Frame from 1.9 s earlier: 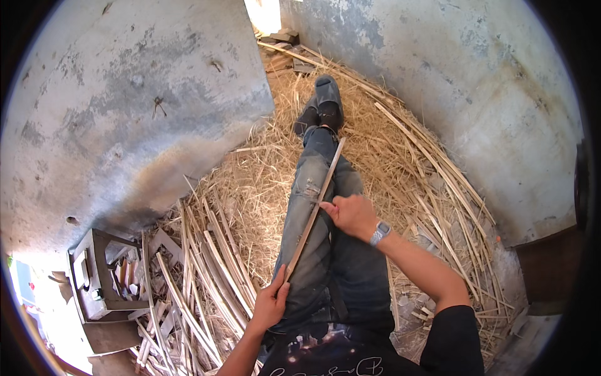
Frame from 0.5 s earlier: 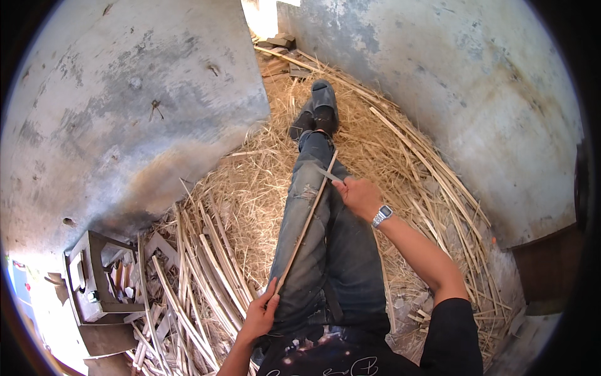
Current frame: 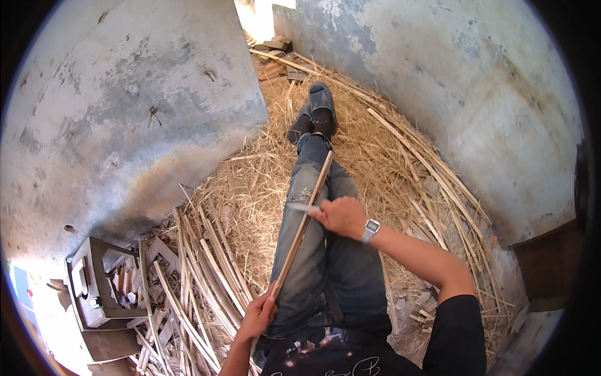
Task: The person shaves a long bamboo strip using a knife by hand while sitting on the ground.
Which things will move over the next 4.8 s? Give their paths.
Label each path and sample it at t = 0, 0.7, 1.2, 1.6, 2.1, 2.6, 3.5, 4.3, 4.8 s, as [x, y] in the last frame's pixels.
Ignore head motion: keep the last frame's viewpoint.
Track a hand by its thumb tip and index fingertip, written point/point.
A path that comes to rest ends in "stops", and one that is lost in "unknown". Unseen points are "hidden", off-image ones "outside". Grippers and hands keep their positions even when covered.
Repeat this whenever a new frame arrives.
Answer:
small knife with pink handle: [312, 209] [322, 196] [327, 192] [344, 163] [332, 179] [331, 168] [337, 169] [322, 190] [329, 188]
left hand: [273, 298]/[277, 284] [273, 300]/[276, 286] [272, 299]/[277, 289] [273, 297]/[278, 285] [267, 302]/[275, 294] [267, 300]/[277, 306] [278, 305]/[274, 288] stops
right hand: [313, 212]/[332, 214] [323, 199]/[342, 202] [326, 195]/[346, 197] [341, 164]/[358, 173] [334, 176]/[352, 183] [331, 171]/[348, 178] [335, 171]/[353, 180] [322, 193]/[342, 196] [333, 183]/[350, 193]

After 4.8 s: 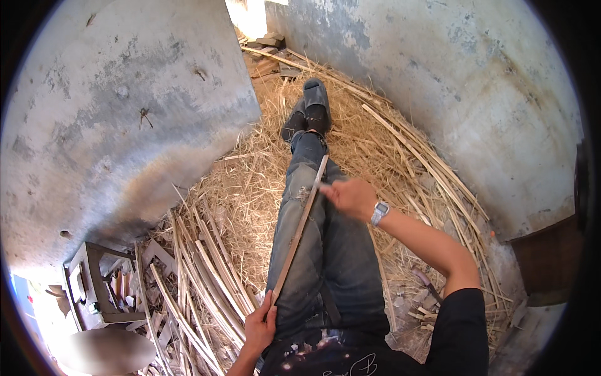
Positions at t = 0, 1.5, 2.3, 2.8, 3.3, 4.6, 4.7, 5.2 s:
long bamboo strip: [299, 233] [303, 235] [311, 213] [311, 213] [307, 207] stops
small knife with pink handle: [322, 187] [321, 186] [308, 232] [311, 228] [325, 224] [315, 210] [317, 202] [312, 221]
left hand: [275, 306]/[268, 290] [282, 305]/[275, 287] [295, 273]/[287, 257] [295, 273]/[288, 259] [292, 274]/[284, 258] [285, 270]/[286, 260] stops
right hand: [325, 182]/[343, 192] [327, 190]/[332, 198] [315, 234]/[320, 239] [313, 236]/[318, 242] [317, 230]/[329, 240] [322, 208]/[328, 219] [322, 203]/[328, 214] [320, 221]/[323, 231]

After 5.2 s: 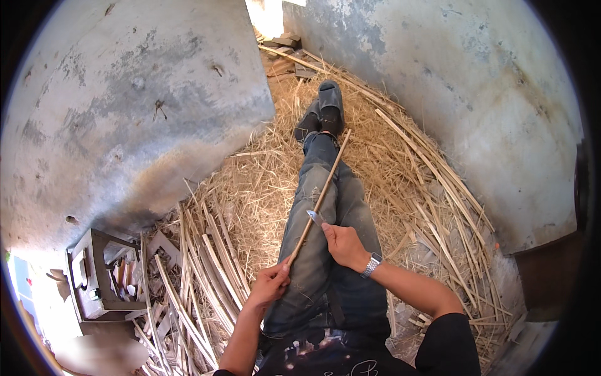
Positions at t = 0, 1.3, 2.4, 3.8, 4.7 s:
long bamboo strip: [316, 208] [307, 214] [315, 210] [308, 212] [302, 231]
small knife with pink handle: [320, 221] [303, 241] [303, 237] [309, 210] [319, 203]
left hand: [288, 267]/[293, 260] [279, 259]/[290, 274] [295, 269]/[294, 257] [278, 262]/[280, 278] [269, 286]/[272, 301]
right hand: [327, 221]/[330, 232] [313, 237]/[317, 242] [296, 247]/[308, 247] [313, 211]/[328, 214] [320, 209]/[335, 207]

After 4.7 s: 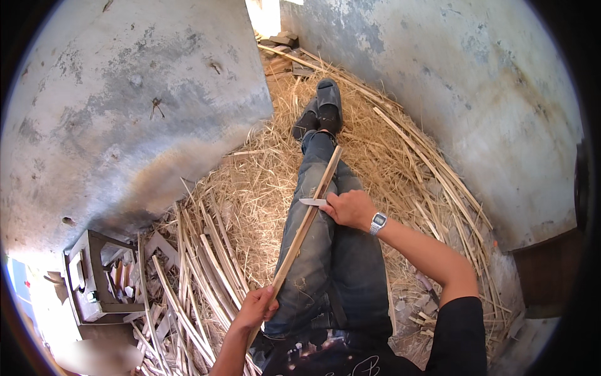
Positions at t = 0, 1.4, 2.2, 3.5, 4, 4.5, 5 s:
long bamboo strip: [302, 230] [297, 243] [303, 229] [313, 212] stops
small knife with pink handle: [319, 202] [352, 166] [320, 197] [324, 194] [317, 220] [319, 204] [299, 248]
left hand: [271, 286]/[273, 302] [259, 305]/[264, 318] [268, 292]/[270, 309] [284, 267]/[288, 268] [283, 268]/[288, 280] [283, 259]/[292, 267] [277, 258]/[290, 271]
right hand: [320, 209]/[335, 206] [356, 169]/[358, 176] [327, 195]/[335, 204] [329, 198]/[336, 209] [326, 217]/[331, 227] [321, 213]/[326, 220] [309, 241]/[318, 245]

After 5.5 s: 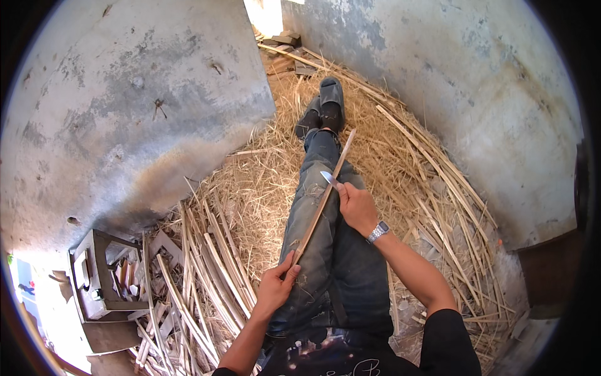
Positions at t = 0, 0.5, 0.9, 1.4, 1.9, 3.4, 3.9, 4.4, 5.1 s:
long bamboo strip: [319, 209] [314, 209] [310, 218] [303, 211] [293, 228] [311, 213] [303, 227] [301, 227] [306, 222]
small knife with pink handle: [334, 182] [317, 205] [340, 168] [315, 203] [322, 189] [309, 225] [336, 177] [317, 199] [339, 165]
left hand: [299, 267]/[292, 254] [289, 263]/[291, 256] [282, 287]/[278, 269] [278, 266]/[281, 273] [259, 293]/[262, 292] [280, 274]/[281, 271] [251, 304]/[266, 310] [254, 303]/[269, 308] [255, 302]/[272, 307]
right hand: [332, 197]/[338, 205] [305, 218]/[330, 216] [324, 179]/[346, 187] [306, 213]/[324, 208] [312, 199]/[329, 203] [316, 223]/[321, 234] [337, 185]/[343, 194] [323, 199]/[331, 204] [341, 169]/[345, 180]

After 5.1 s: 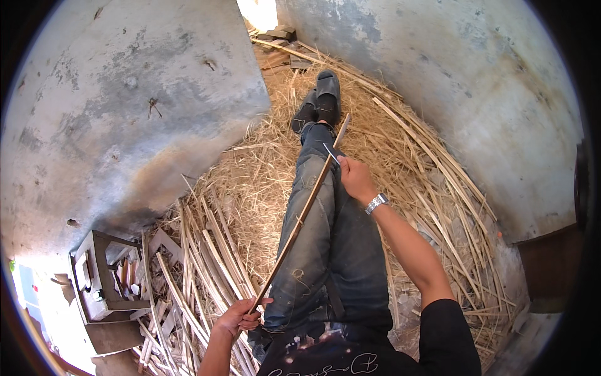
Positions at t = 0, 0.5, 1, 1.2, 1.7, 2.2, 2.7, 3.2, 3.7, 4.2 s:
small knife with pink handle: [334, 157] [337, 163] [308, 230] [321, 201] [319, 213] [411, 158] [342, 159] [341, 160] [339, 165] [311, 206]
left hand: [253, 297]/[271, 302] [255, 297]/[272, 302] [258, 297]/[275, 300] [261, 296]/[277, 300] [266, 295]/[278, 296] [263, 294]/[281, 295] [252, 303]/[263, 302] [254, 301]/[264, 301] stops
right hand: [336, 161]/[341, 173] [335, 171]/[340, 181] [314, 227]/[324, 240] [321, 207]/[329, 224] [309, 228]/[317, 229] [395, 169]/[403, 171] [343, 167]/[351, 179] [345, 166]/[349, 177] [343, 169]/[348, 181] [314, 210]/[320, 217]

